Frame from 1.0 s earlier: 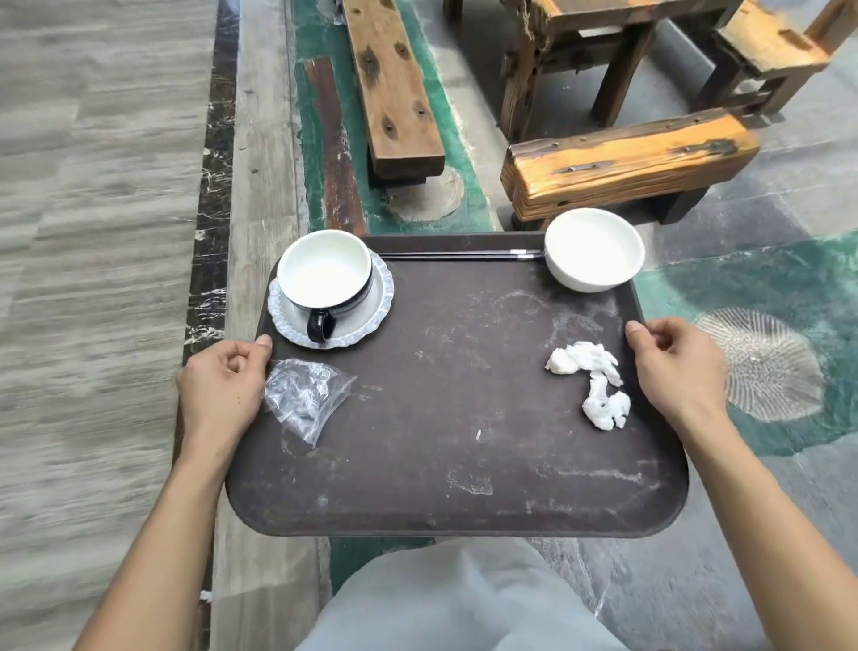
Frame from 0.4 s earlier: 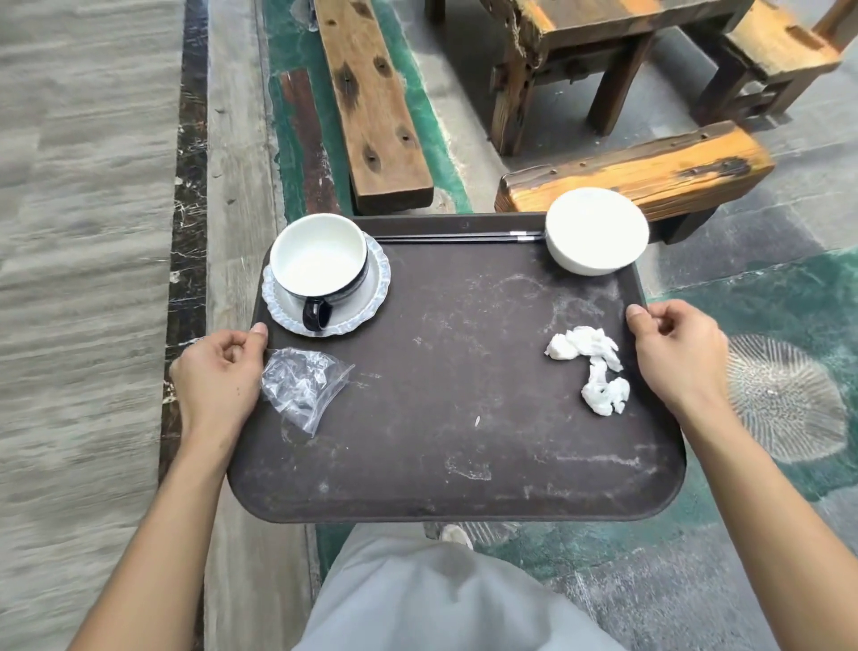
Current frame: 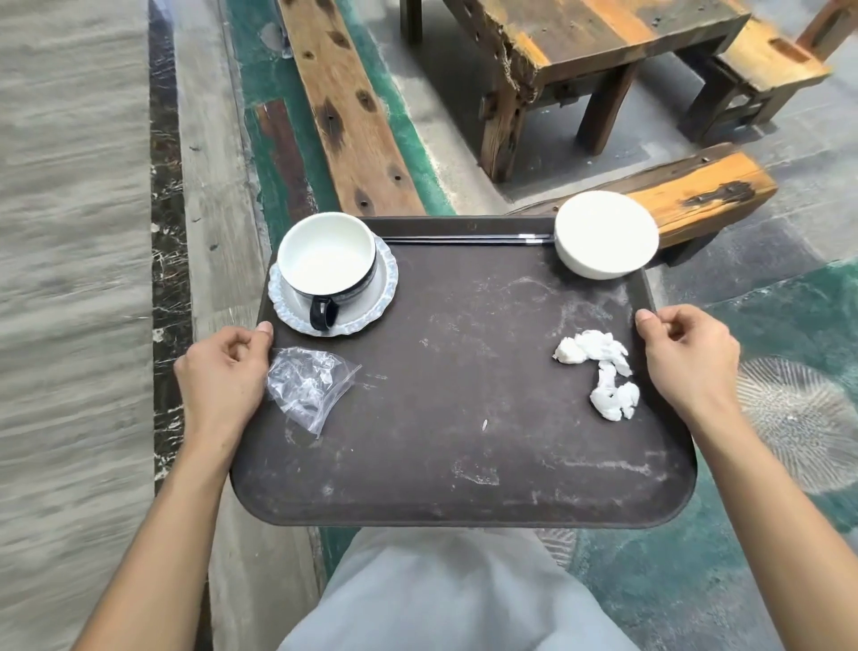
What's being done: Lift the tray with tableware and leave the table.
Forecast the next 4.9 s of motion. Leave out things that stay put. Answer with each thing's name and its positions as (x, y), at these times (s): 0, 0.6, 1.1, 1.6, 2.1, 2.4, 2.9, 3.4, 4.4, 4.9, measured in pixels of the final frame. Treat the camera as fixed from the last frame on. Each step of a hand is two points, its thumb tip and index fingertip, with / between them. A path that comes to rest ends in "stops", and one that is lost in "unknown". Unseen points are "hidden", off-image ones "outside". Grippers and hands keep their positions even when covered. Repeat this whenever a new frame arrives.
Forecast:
dark brown serving tray with tableware: (463, 373) (476, 211) (520, 109) (488, 39) outside outside outside outside outside outside
left hand: (265, 322)/(264, 353) (319, 169)/(316, 202) (382, 82)/(384, 110) (377, 3)/(376, 26) outside outside outside outside outside outside
right hand: (648, 308)/(648, 329) (621, 157)/(624, 177) (643, 56)/(643, 74) (604, 3)/(603, 20) outside outside outside outside outside outside

